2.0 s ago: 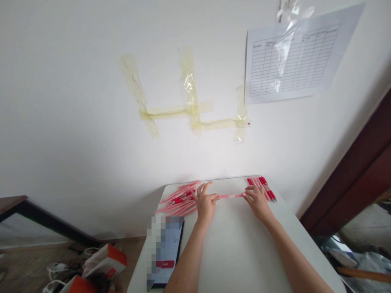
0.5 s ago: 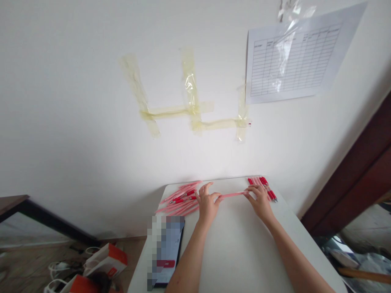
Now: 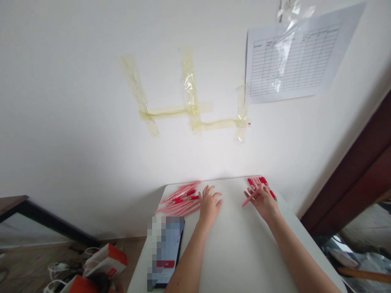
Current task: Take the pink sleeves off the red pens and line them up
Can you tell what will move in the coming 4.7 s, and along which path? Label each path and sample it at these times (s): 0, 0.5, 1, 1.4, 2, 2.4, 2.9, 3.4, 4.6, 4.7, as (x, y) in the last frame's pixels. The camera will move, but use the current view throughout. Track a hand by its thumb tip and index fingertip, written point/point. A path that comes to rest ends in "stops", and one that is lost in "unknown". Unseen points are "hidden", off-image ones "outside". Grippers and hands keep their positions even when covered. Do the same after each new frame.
pink pen: (252, 196) (254, 199) (253, 199) (253, 199) (254, 199) (255, 198) (256, 192) (247, 195) (250, 188) (250, 188)
right hand: (260, 185)/(258, 188) (265, 185)/(264, 194) (265, 185)/(265, 194) (264, 187)/(265, 194) (263, 184)/(263, 191) (263, 186)/(261, 188) (256, 189)/(254, 182) (248, 196)/(247, 198) (254, 194)/(248, 190) (254, 194)/(247, 190)

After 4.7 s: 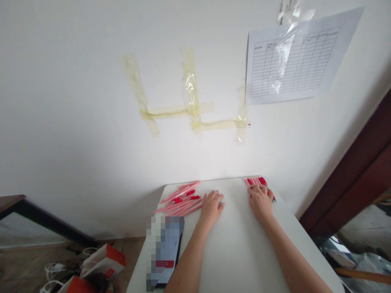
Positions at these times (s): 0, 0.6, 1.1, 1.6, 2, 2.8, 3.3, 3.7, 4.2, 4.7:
pink pen barrel: hidden hidden hidden (198, 203) (213, 205) (218, 204) (220, 202) stops
short pink pen sleeve: hidden hidden hidden hidden (223, 203) (231, 201) stops
left hand: (223, 204)/(224, 197) (223, 204)/(224, 197) (206, 203)/(207, 199) (202, 202)/(204, 202) (223, 204)/(222, 198) (218, 206)/(220, 204) (222, 205)/(221, 201) (220, 201)/(221, 197) (220, 200)/(222, 199) (220, 200)/(221, 200)
right hand: (253, 194)/(247, 190) (253, 193)/(247, 187) (251, 194)/(247, 190) (251, 194)/(246, 191) (241, 198)/(237, 196) (234, 204)/(230, 196) (236, 200)/(234, 201) (237, 199)/(237, 204) (237, 198)/(236, 202) (237, 199)/(236, 199)

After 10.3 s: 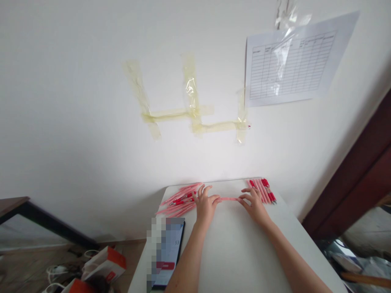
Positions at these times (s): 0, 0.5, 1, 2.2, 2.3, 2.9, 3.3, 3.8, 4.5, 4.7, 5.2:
left hand: (220, 200)/(220, 199) (220, 199)/(220, 198) (216, 198)/(217, 197) (212, 202)/(212, 199) (212, 202)/(213, 199) (219, 203)/(221, 199) (221, 205)/(223, 203) (216, 201)/(218, 200) (212, 200)/(215, 200) stops

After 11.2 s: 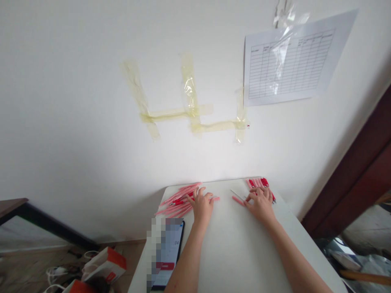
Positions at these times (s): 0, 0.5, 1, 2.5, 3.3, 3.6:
short pink pen sleeve: (238, 201) (238, 201) (238, 201) (232, 204) stops
left hand: (212, 200)/(213, 196) (212, 200)/(212, 198) (212, 202)/(211, 200) (221, 207)/(221, 202) (220, 203)/(221, 199) (219, 201)/(218, 195)
right hand: (245, 200)/(248, 203) (246, 200)/(247, 202) (244, 197)/(245, 198) (237, 202)/(234, 200) (234, 206)/(233, 205) (234, 208)/(233, 206)

